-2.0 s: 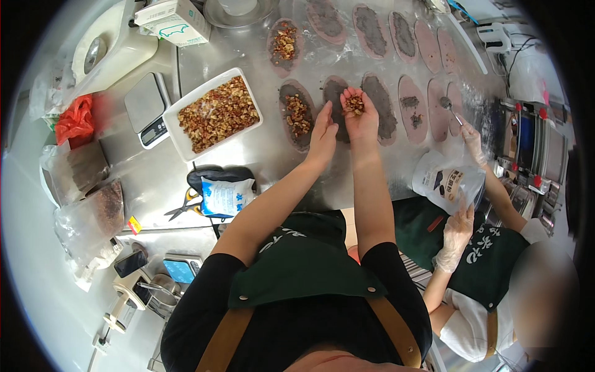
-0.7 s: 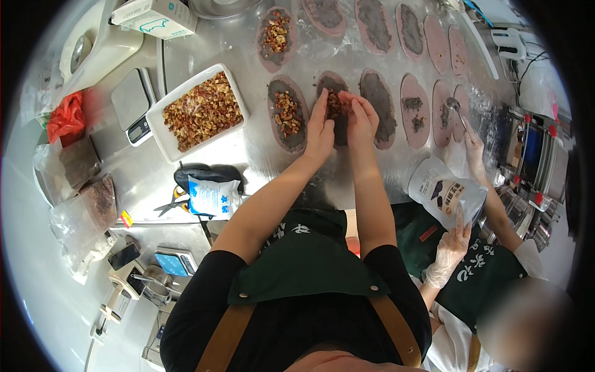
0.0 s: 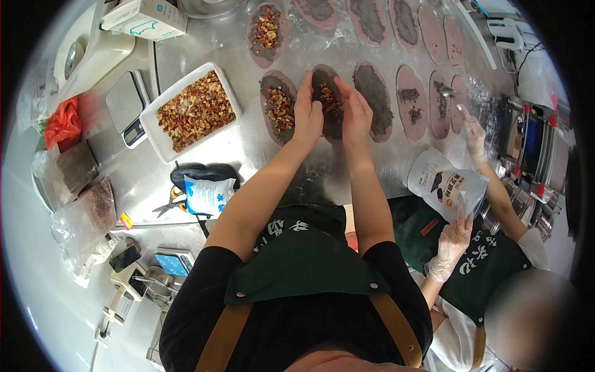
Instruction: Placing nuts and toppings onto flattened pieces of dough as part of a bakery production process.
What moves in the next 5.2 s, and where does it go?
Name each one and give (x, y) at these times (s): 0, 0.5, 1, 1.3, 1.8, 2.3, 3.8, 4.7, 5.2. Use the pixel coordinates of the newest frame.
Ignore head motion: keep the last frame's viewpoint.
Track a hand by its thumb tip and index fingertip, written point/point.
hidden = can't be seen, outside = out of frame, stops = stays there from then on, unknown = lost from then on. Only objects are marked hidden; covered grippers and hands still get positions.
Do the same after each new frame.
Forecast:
handful of chopped walnuts: hidden hidden hidden hidden (200, 111) (197, 105) (347, 95) (349, 97) (353, 100)
left hand: (315, 105)/(311, 75) (311, 100)/(311, 72) (172, 131)/(169, 119) (154, 169)/(143, 164) (163, 177)/(155, 173) (163, 175)/(156, 172) unknown
right hand: (356, 94)/(341, 84) (345, 87)/(335, 79) (217, 108)/(211, 104) (212, 106)/(207, 97) (206, 107)/(199, 106) (201, 88)/(193, 93) (351, 91)/(347, 84) (347, 93)/(345, 89) (357, 94)/(352, 88)

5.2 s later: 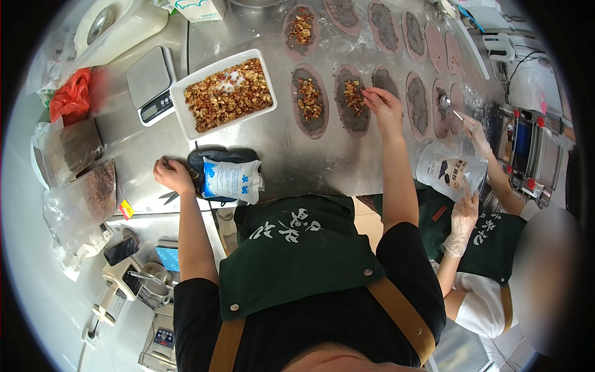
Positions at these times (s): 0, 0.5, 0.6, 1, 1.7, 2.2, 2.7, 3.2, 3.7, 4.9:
handful of chopped walnuts: (368, 99) (362, 114) (363, 117) hidden hidden hidden hidden hidden hidden hidden
pinch of chopped walnuts: hidden hidden hidden hidden hidden hidden (238, 83) (357, 89) (368, 88) (371, 113)
right hand: (372, 93)/(367, 88) (366, 114)/(363, 107) (366, 115)/(363, 111) (362, 120)/(362, 116) (319, 97)/(319, 93) (248, 84)/(244, 85) (244, 82)/(242, 80) (356, 92)/(356, 87) (365, 88)/(365, 83) (367, 111)/(369, 109)

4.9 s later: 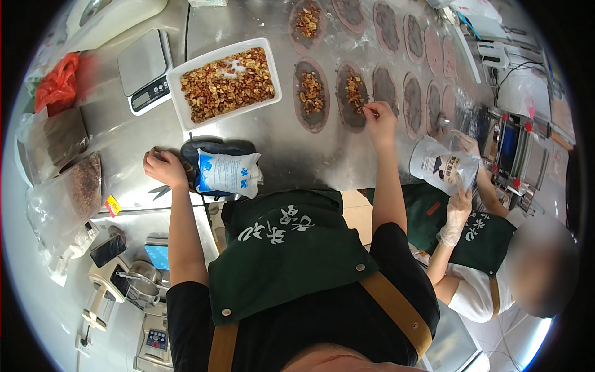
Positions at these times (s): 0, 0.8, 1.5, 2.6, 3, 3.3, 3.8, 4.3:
pinch of chopped walnuts: (369, 110) (366, 106) (362, 94) hidden hidden hidden hidden hidden
right hand: (365, 108)/(367, 107) (368, 107)/(366, 102) (362, 94)/(363, 93) (351, 101)/(352, 98) (268, 85)/(265, 84) (254, 79)/(251, 78) (242, 81)/(241, 79) (237, 84)/(237, 81)

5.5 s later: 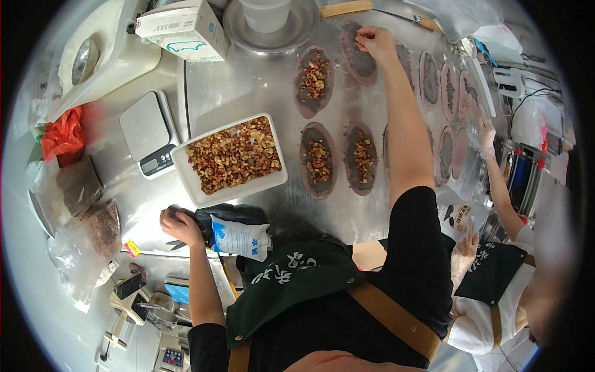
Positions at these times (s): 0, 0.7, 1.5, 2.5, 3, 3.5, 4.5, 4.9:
pinch of chopped walnuts: hidden hidden hidden (228, 151) (365, 65) (366, 50) stops
right hand: (356, 38)/(357, 34) (366, 55)/(363, 41) (270, 123)/(267, 123) (236, 158)/(227, 152) (362, 59)/(362, 53) (363, 47)/(366, 42) (382, 51)/(378, 44) (389, 56)/(387, 49)

